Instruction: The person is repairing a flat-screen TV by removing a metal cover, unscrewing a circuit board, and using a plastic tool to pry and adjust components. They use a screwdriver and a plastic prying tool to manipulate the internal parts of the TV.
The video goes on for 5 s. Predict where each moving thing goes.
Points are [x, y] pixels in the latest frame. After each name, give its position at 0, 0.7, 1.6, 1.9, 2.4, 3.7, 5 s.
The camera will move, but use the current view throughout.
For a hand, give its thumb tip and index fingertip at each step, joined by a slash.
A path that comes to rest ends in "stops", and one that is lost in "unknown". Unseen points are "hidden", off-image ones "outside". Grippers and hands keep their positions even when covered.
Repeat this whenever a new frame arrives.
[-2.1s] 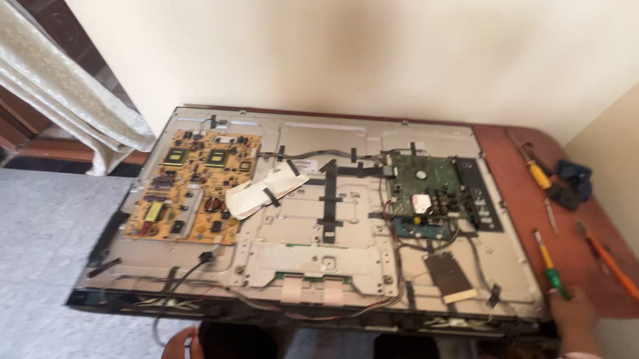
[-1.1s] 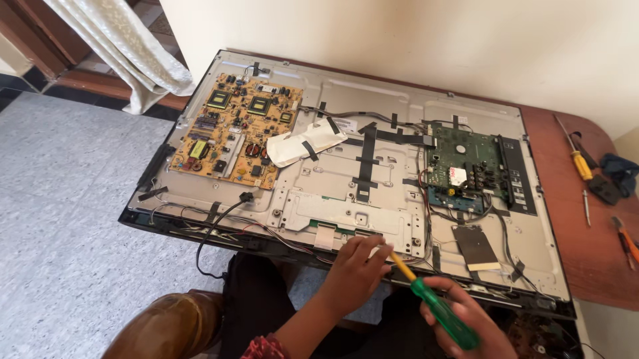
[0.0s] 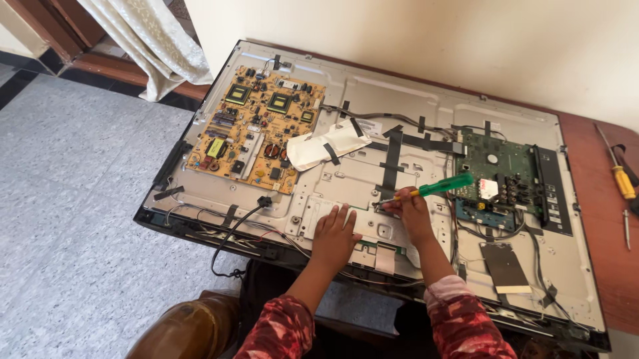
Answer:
green-handled screwdriver: [427, 189] [417, 185] [386, 191] [390, 186] [393, 184] [410, 165] [509, 211]
left hand: [362, 233]/[355, 209] [364, 237]/[356, 213] [411, 171]/[409, 164] [414, 165]/[398, 155] [417, 170]/[415, 155] [385, 153]/[371, 156] [368, 212]/[368, 212]
right hand: [402, 180]/[393, 187] [389, 185]/[386, 191] [389, 182]/[390, 158] [392, 184]/[390, 166] [403, 183]/[401, 169] [424, 157]/[432, 129] [516, 224]/[555, 215]

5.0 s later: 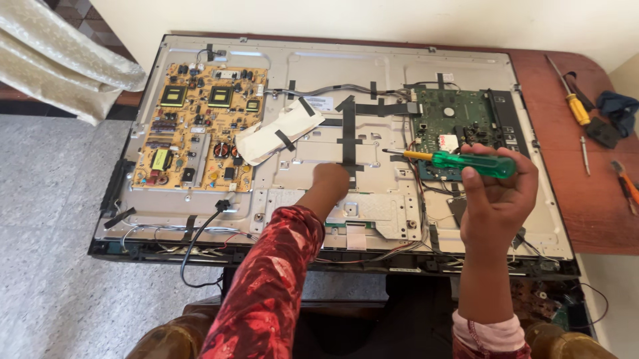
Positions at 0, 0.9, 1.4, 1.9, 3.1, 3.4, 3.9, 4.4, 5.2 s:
green-handled screwdriver: [449, 161] [469, 171] [414, 155] [402, 199] [430, 208] [406, 219] [399, 223] [424, 230] [448, 240]
left hand: [337, 186]/[338, 185] [334, 179]/[334, 176] [334, 184]/[334, 186] [334, 181]/[331, 182] [335, 182]/[328, 175] [333, 184]/[334, 179] [325, 149]/[317, 149] [316, 229]/[316, 193] [307, 229]/[313, 199]
right hand: [468, 170]/[502, 153] [493, 183]/[526, 172] [428, 167]/[451, 165] [425, 203]/[436, 206] [459, 223]/[462, 223] [423, 228]/[421, 219] [418, 241]/[418, 231] [447, 252]/[440, 244] [471, 264]/[466, 254]

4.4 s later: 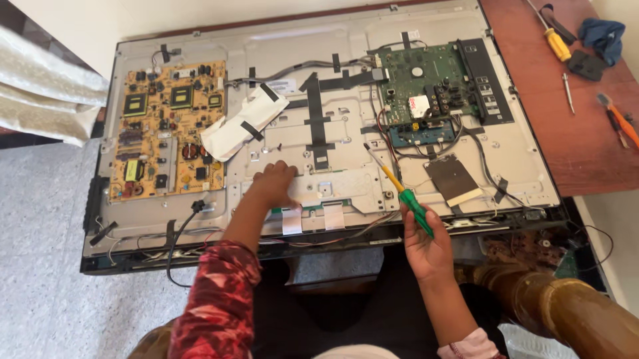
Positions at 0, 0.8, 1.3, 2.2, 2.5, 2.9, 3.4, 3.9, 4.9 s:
green-handled screwdriver: [404, 194] [429, 201] [440, 202] [461, 206] [482, 220] [493, 234] [484, 220] [356, 251] [554, 145]
silver metal cover plate: [312, 189] [314, 191] [313, 189] [282, 124] [271, 105] [269, 106] [268, 118] [255, 119] [255, 119]
left hand: [300, 210]/[296, 175] [290, 211]/[292, 181] [290, 210]/[291, 181] [259, 159]/[252, 142] [251, 138]/[232, 115] [255, 143]/[236, 114] [261, 148]/[245, 122] [345, 249]/[346, 238] unknown
right hand: [429, 213]/[422, 206] [454, 222]/[448, 212] [463, 226]/[459, 217] [482, 232]/[478, 219] [503, 250]/[499, 240] [517, 267]/[513, 256] [513, 253]/[515, 242] [375, 279]/[382, 264] [586, 153]/[606, 152]

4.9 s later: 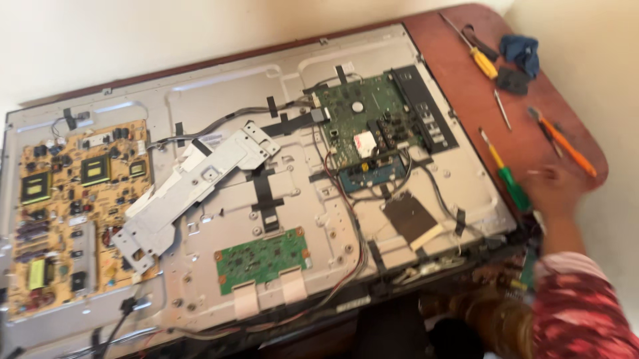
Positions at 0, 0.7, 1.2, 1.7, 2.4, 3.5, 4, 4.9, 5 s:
orange plastic toothbrush: [564, 144] [395, 229] [265, 294] [154, 350] outside outside outside outside [206, 349]

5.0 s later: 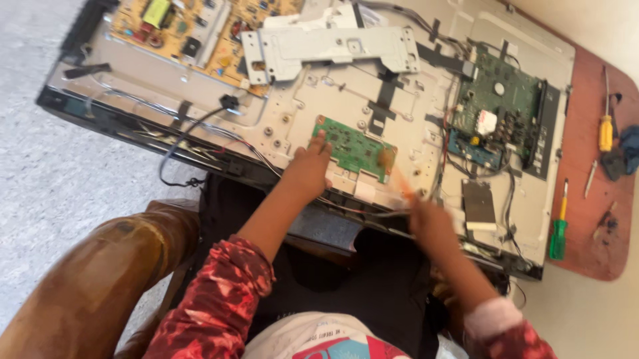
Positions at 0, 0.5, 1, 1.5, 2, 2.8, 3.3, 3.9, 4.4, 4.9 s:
orange plastic toothbrush: [399, 177] [363, 158] [360, 151] [369, 135] [362, 137] [346, 130] [360, 160] [361, 155] [393, 169] [404, 175]
left hand: [329, 185]/[330, 143] [332, 186]/[326, 130] [339, 185]/[309, 116] [339, 181]/[301, 114] [340, 178]/[305, 112] [337, 178]/[311, 112] [325, 171]/[307, 122] [300, 159]/[299, 123] [290, 160]/[293, 126] [302, 159]/[304, 125]
right hand: [412, 206]/[414, 214] [389, 179]/[390, 178] [386, 167]/[382, 162] [385, 166]/[384, 160] [378, 157]/[382, 153] [363, 158]/[368, 157] [370, 184]/[374, 184] [385, 189]/[383, 178] [411, 196]/[408, 184] [411, 206]/[414, 208]

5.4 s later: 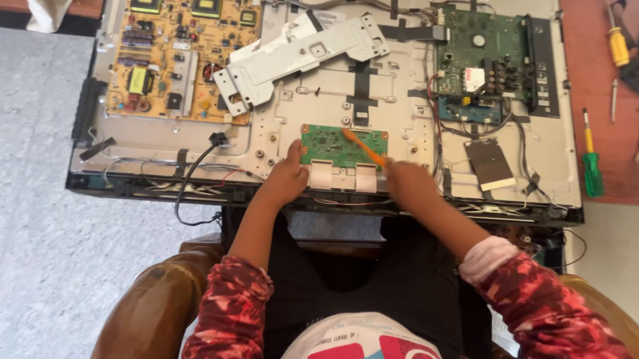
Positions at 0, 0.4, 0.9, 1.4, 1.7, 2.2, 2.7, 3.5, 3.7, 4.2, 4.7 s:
orange plastic toothbrush: [366, 150] [355, 145] [356, 160] [370, 138] [392, 143] [378, 146] [377, 150] [383, 155] [368, 150] [378, 157] [400, 144]
left hand: [306, 167]/[297, 138] [302, 167]/[298, 137] [300, 170]/[302, 139] [318, 144]/[320, 134] [317, 142]/[320, 129] [317, 141]/[318, 124] [317, 148]/[318, 121] [312, 155]/[318, 124] stops
right hand: [383, 180]/[384, 176] [371, 176]/[373, 176] [392, 172]/[393, 172] [394, 157]/[394, 153] [416, 164]/[413, 157] [397, 165]/[396, 160] [399, 173]/[395, 168] [408, 172]/[408, 168] [395, 169]/[396, 165] [404, 180]/[406, 178] [413, 172]/[417, 172]

